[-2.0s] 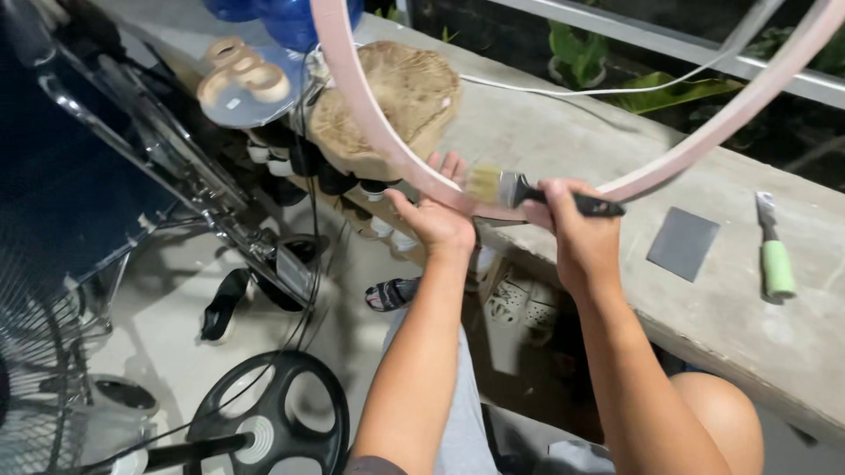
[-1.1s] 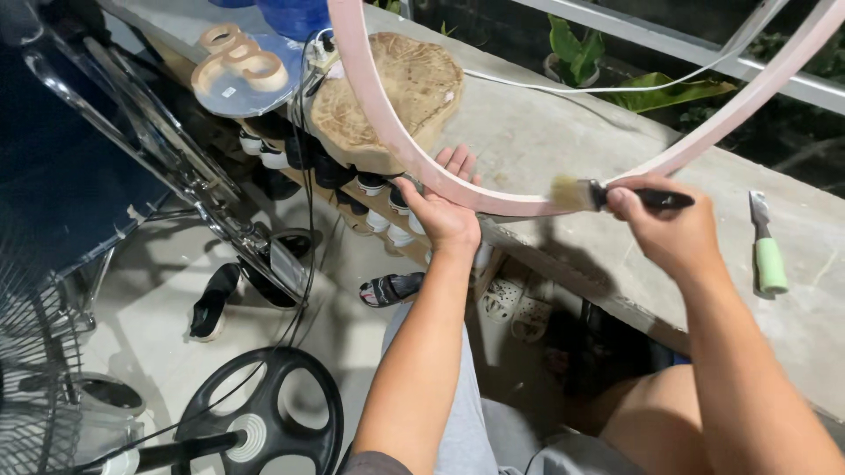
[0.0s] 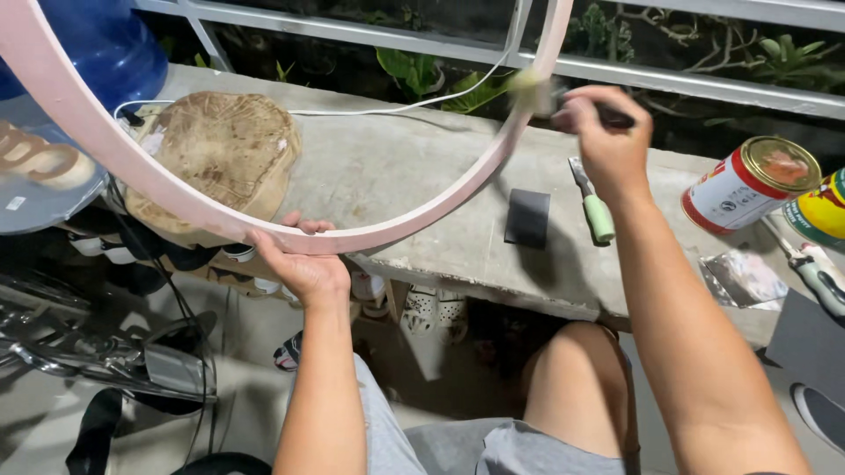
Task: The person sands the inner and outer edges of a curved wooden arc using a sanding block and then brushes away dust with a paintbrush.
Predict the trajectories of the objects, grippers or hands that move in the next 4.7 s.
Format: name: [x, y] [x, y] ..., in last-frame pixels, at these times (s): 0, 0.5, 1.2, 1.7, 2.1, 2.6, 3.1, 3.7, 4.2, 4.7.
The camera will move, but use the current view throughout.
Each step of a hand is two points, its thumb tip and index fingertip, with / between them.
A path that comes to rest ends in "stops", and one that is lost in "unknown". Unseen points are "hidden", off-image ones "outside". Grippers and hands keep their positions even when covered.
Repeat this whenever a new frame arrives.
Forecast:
pink curved wooden arc: [350, 240] [347, 239] [352, 236] [353, 239] [366, 237] [353, 234] [343, 233] [342, 236] [342, 251] [376, 325]
black-handled paintbrush: [565, 103] [581, 53] [614, 124] [499, 205] [367, 276] [512, 219] [666, 206] [682, 237] stops
green-handled scraper: [593, 205] [593, 205] [593, 205] [593, 205] [593, 205] [593, 205] [593, 205] [593, 205] [609, 193] [622, 210]
small dark gray sandpaper piece: [527, 218] [527, 218] [527, 218] [527, 218] [527, 218] [527, 218] [527, 218] [527, 218] [527, 218] [559, 209]
left hand: [250, 235]/[283, 223] [249, 233]/[281, 222] [247, 224]/[286, 214] [238, 244]/[286, 216] [232, 246]/[285, 210] [286, 206]/[291, 207] [300, 206]/[295, 209] [289, 213]/[299, 223] [283, 225]/[293, 238] [308, 304]/[319, 321]
right hand: [572, 100]/[565, 99] [580, 55]/[570, 56] [617, 125]/[612, 117] [507, 210]/[502, 215] [364, 287]/[354, 280] [508, 223]/[508, 218] [643, 219]/[648, 211] [563, 236]/[569, 213] [606, 219]/[598, 209] [527, 240]/[523, 226]

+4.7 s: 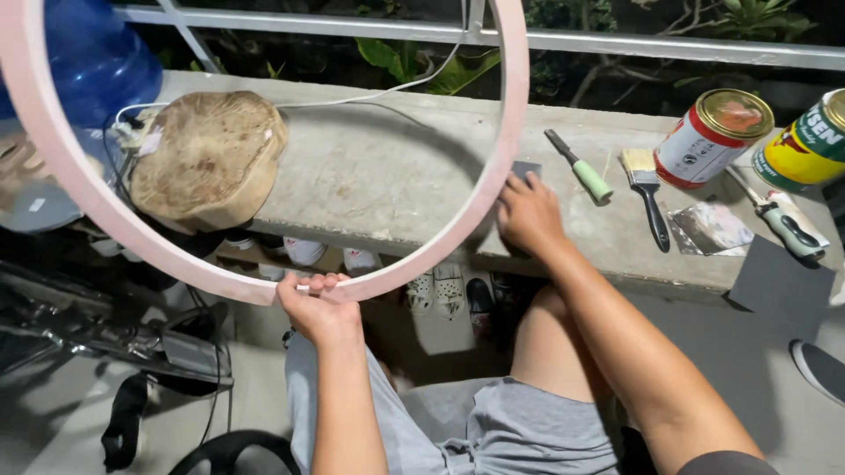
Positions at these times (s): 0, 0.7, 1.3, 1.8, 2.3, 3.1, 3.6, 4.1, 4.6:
pink curved wooden arc: [357, 289] [410, 332] [457, 364] [472, 337] [426, 341] [440, 335] [461, 315] [488, 313] [436, 316]
black-handled paintbrush: [648, 195] [648, 195] [648, 195] [648, 195] [643, 172] [694, 207] stops
green-handled scraper: [581, 169] [581, 169] [581, 169] [581, 169] [616, 180] [634, 176] [635, 189] stops
small dark gray sandpaper piece: [526, 175] [576, 196] [576, 196] [576, 196] [575, 177] [619, 193] [630, 213] stops
left hand: [293, 272]/[303, 286] [321, 305]/[332, 319] [338, 330]/[349, 345] [368, 302]/[380, 316] [345, 301]/[360, 318] [354, 297]/[369, 311] [387, 298]/[404, 305] [408, 318]/[402, 305] [357, 303]/[365, 299]
right hand: [498, 207]/[495, 195] [551, 220]/[577, 189] [583, 269]/[614, 251] [596, 246]/[613, 222] [606, 197]/[607, 176] [616, 200]/[622, 189] [571, 233]/[579, 211] [403, 318]/[381, 304] [437, 351]/[411, 325]

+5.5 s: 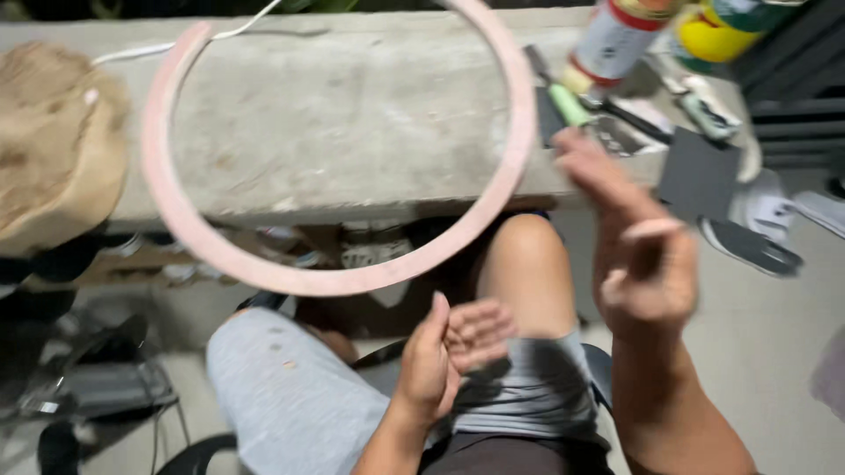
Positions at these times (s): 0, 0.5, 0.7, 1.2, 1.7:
left hand: [433, 294]/[497, 303] [816, 251]/outside [698, 206]/[722, 219] [656, 227]/[640, 170] [608, 214]/[607, 193]
right hand: [633, 276]/[572, 230] outside/[792, 149] outside [713, 160]/[710, 146] [630, 121]/[636, 102]

